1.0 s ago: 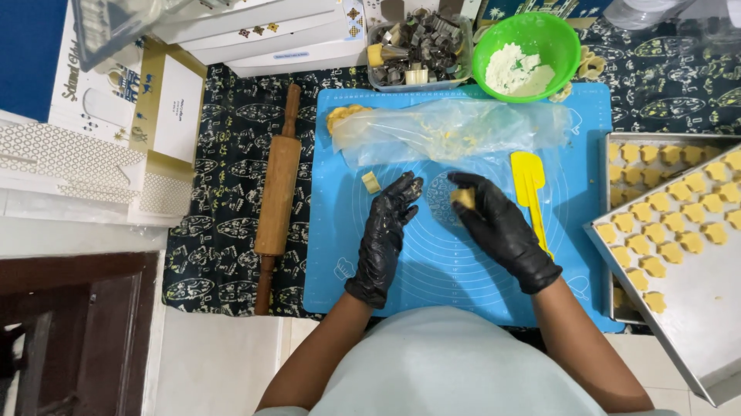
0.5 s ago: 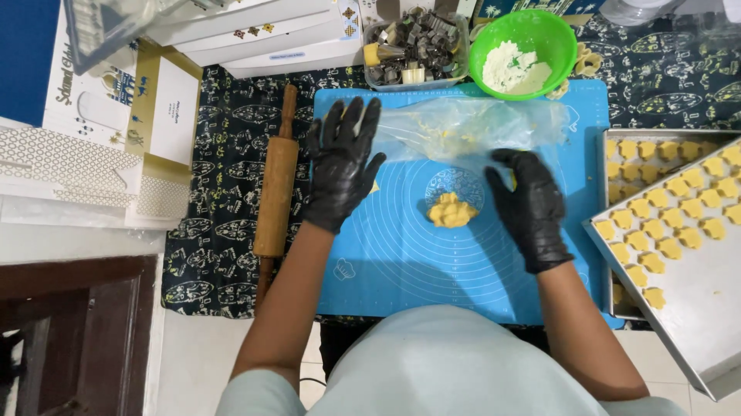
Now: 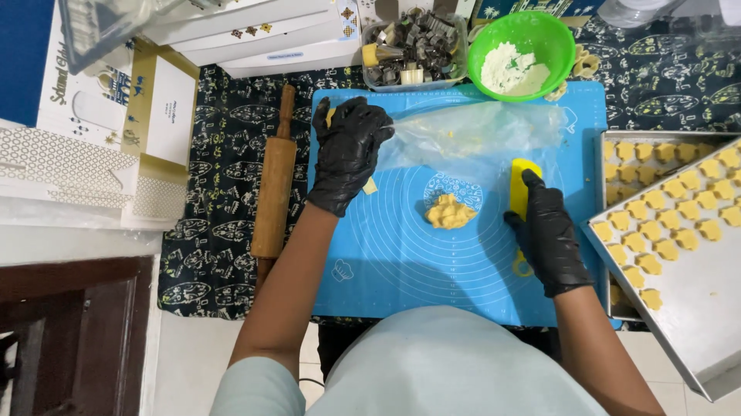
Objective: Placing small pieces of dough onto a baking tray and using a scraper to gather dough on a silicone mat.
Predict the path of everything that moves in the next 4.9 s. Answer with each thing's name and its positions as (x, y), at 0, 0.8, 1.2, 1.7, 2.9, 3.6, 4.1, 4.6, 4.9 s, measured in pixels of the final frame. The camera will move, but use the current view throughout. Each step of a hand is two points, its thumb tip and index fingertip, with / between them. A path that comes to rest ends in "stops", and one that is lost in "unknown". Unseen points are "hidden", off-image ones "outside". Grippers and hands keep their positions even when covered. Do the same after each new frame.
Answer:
clear plastic sheet: (457, 133) (443, 138) (448, 146) (454, 139) (456, 215) (466, 217) (456, 214) stops
yellow plastic spatula: (522, 196) (527, 197) (527, 197) (524, 204) (728, 236) (731, 267) stops
small cream cookie cutter: (369, 186) (369, 186) (369, 186) (369, 186) (369, 186) (369, 186) (369, 186) (376, 183) (325, 173)
left hand: (388, 129)/(394, 111) (384, 159)/(391, 136) (416, 175)/(423, 160) (438, 147)/(429, 131) (445, 292)/(447, 273) (366, 168)/(348, 140) (342, 187)/(344, 176) (371, 185)/(368, 166) (334, 161)/(315, 146)
right hand: (511, 214)/(531, 174) (447, 150)/(445, 136) (450, 216)/(451, 211) (502, 219)/(520, 190) (732, 242)/(721, 250) (404, 187)/(421, 134) (404, 179)/(426, 137) (404, 183)/(425, 139) (404, 187)/(423, 142)

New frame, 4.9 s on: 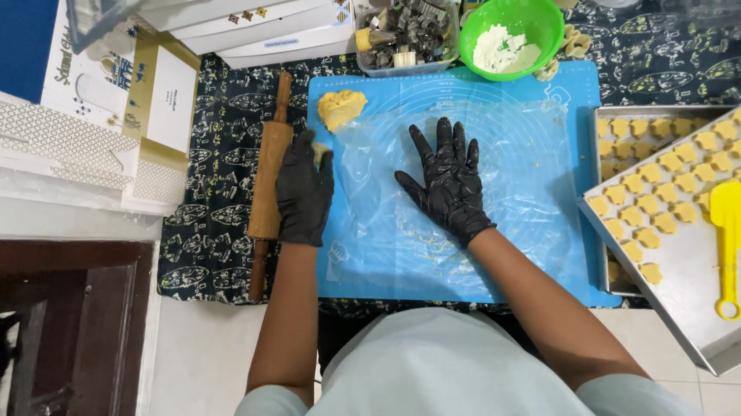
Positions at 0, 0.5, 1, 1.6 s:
small cream cookie cutter: (318, 151) (405, 99) stops
left hand: (330, 146)/(311, 132) (404, 99)/(403, 80) (360, 84)/(354, 46) (374, 77)/(360, 74)
right hand: (398, 168)/(415, 124) (400, 172)/(417, 126) (403, 171)/(421, 125) (407, 163)/(437, 118)

